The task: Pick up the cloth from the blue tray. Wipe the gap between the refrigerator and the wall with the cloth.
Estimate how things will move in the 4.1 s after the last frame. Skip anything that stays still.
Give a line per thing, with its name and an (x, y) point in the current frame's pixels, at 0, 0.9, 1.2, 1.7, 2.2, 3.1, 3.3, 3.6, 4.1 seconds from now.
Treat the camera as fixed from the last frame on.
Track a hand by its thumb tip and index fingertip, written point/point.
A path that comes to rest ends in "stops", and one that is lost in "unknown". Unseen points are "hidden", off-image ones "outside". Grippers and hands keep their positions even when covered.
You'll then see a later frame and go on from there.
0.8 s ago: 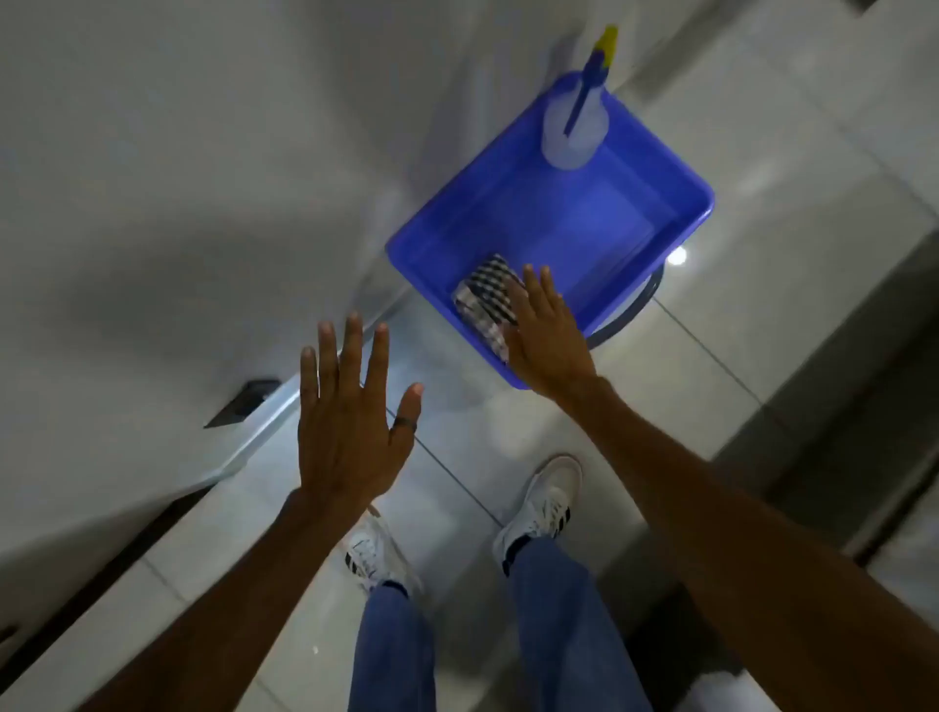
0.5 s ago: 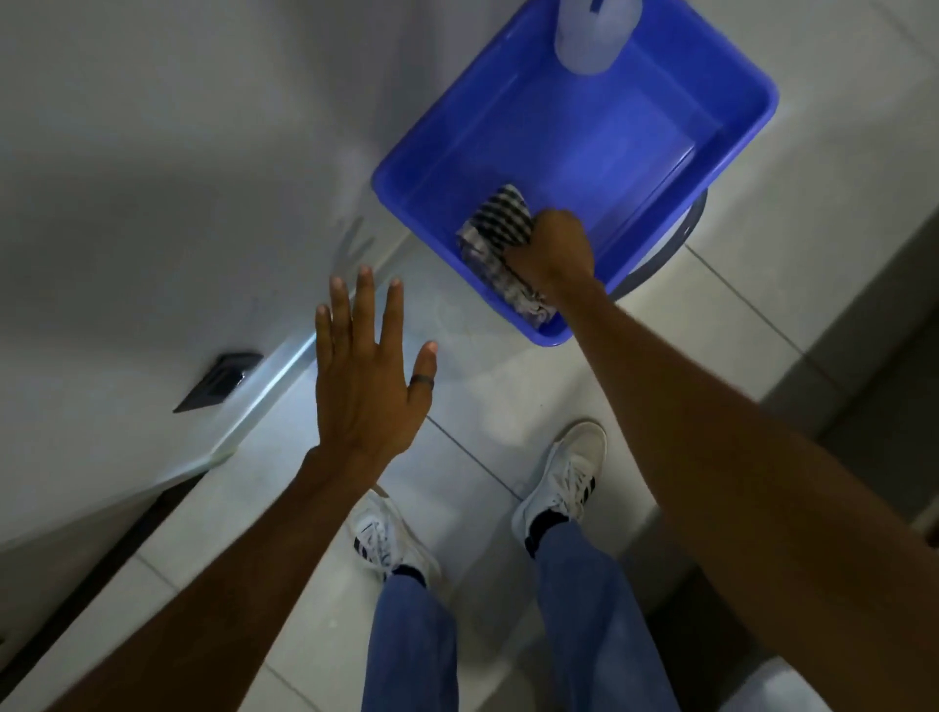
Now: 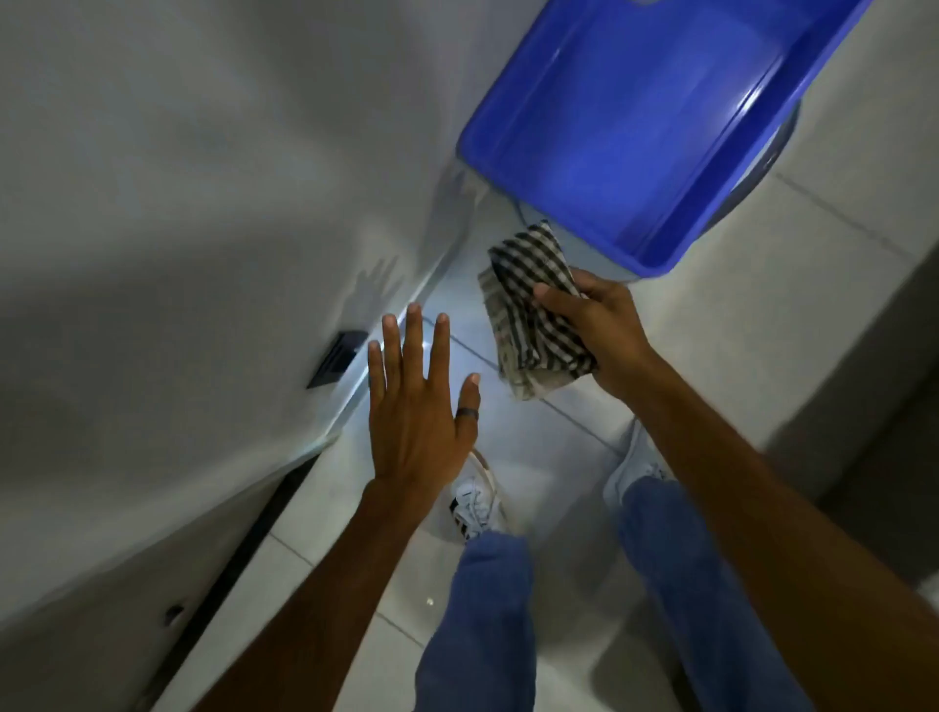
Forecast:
black and white checkered cloth: (533, 311) (435, 310) (445, 282) (466, 248) (491, 204) (401, 344) (446, 273) (391, 356) (420, 313)
left hand: (472, 370)/(433, 311) (442, 277)/(442, 232) (442, 267)/(450, 221) (438, 260)/(449, 217) (418, 280)/(435, 240) (351, 355)/(363, 318) (354, 354)/(363, 317) (357, 343)/(369, 310) (359, 344)/(365, 313)
right hand: (538, 288)/(535, 276) (438, 307)/(446, 296) (433, 284)/(443, 261) (460, 243)/(479, 226) (480, 195)/(497, 181) (382, 347)/(410, 325) (432, 273)/(448, 255) (372, 358)/(399, 337) (407, 314)/(425, 293)

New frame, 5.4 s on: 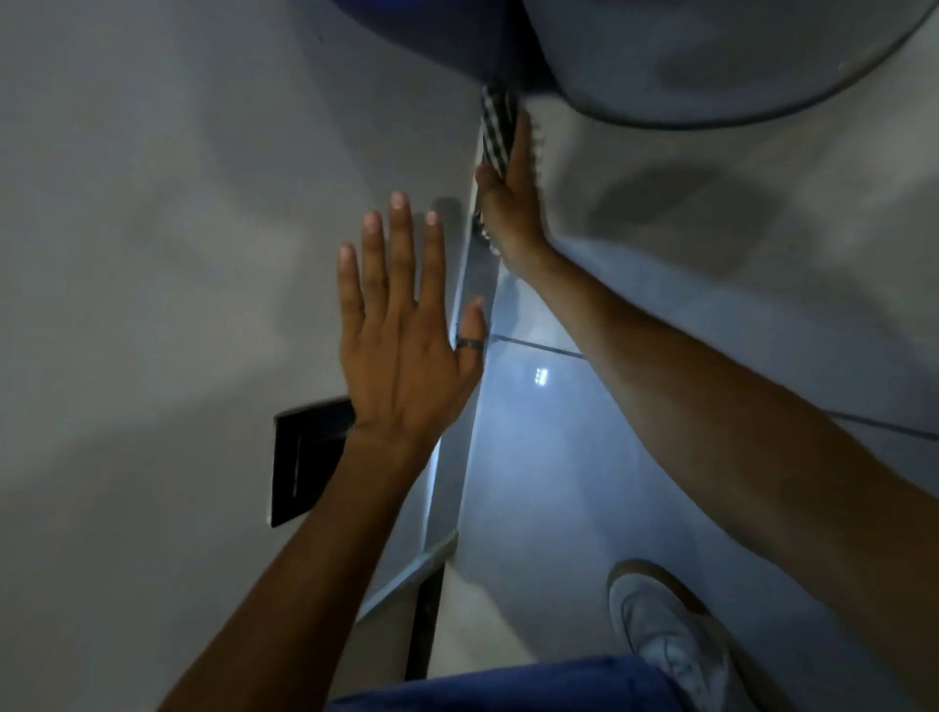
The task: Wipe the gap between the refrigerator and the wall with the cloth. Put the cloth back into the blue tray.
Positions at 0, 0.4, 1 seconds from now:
black and white checkered cloth: (503, 154) (585, 318) outside
left hand: (467, 287)/(410, 204) (476, 292)/(374, 250) outside
right hand: (483, 174)/(518, 127) (585, 325)/(561, 315) outside

